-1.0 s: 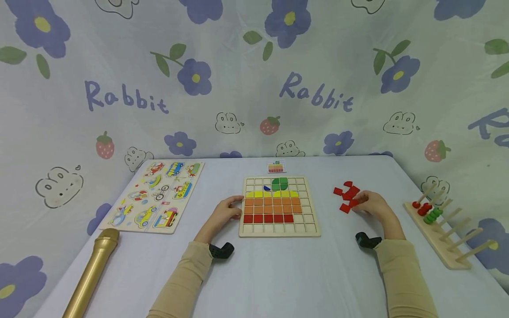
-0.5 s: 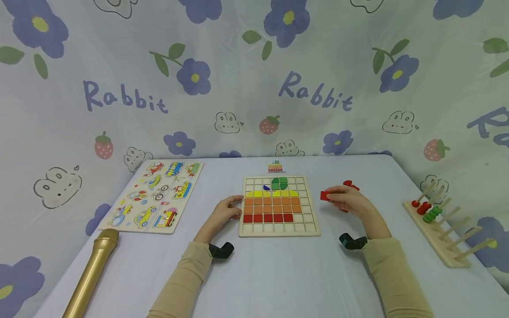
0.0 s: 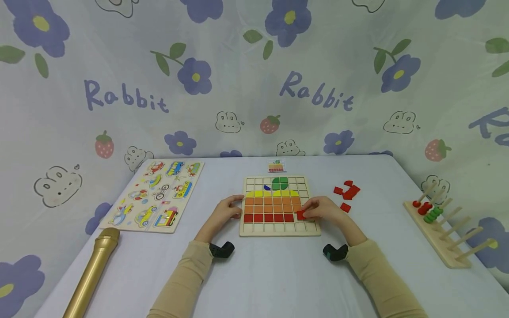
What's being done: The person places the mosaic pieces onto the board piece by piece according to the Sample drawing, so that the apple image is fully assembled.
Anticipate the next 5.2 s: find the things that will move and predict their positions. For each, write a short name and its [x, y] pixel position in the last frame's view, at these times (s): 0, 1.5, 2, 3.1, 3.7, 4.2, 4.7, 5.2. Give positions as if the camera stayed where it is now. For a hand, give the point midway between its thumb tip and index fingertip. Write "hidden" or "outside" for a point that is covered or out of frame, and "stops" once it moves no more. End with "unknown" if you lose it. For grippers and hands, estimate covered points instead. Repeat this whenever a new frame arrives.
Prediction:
red quarter-circle mosaic tile: [346, 196] [347, 197] [349, 197] [253, 220] [249, 227] stops
right hand: [298, 213] [343, 200] [344, 200] [245, 221] [239, 224] [239, 228] [259, 209] [322, 197]

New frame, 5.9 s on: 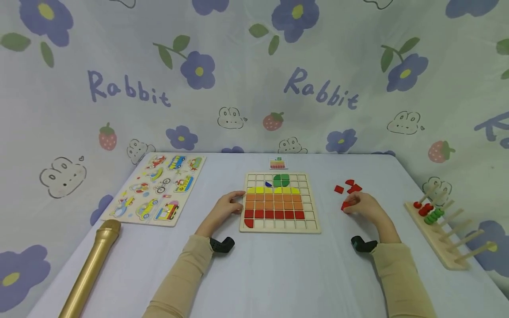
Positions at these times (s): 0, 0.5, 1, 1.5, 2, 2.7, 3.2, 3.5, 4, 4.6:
red square mosaic tile: [346, 206] [273, 208] [260, 222] stops
red square mosaic tile: [339, 189] [339, 189] [339, 189] [339, 189] [339, 189] [314, 188] [277, 211] [270, 220] stops
right hand: [341, 208] [271, 209] [255, 224] [272, 206] [337, 188] [312, 187] [273, 210] [267, 220] [269, 219] [350, 186]

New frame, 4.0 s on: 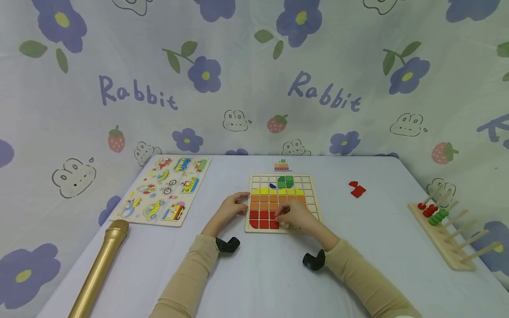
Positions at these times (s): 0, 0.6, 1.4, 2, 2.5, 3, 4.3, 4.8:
red square mosaic tile: [356, 193] [356, 193] [360, 192] [356, 192] [322, 188] [287, 215] [284, 224] [284, 224]
right hand: [274, 219] [354, 186] [356, 195] [355, 194] [321, 188] [285, 214] [336, 189] [356, 190]

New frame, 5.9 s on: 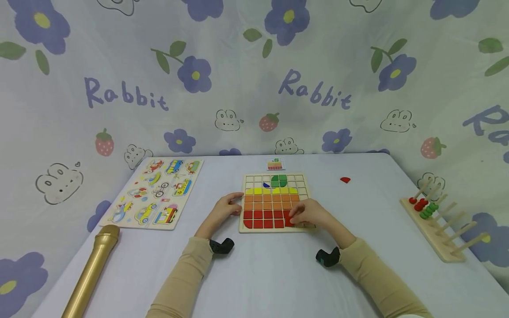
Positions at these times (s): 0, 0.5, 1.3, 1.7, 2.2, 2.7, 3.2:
red quarter-circle mosaic tile: [345, 179] [345, 179] [343, 184] [330, 191] [307, 202] [300, 216] [299, 221]

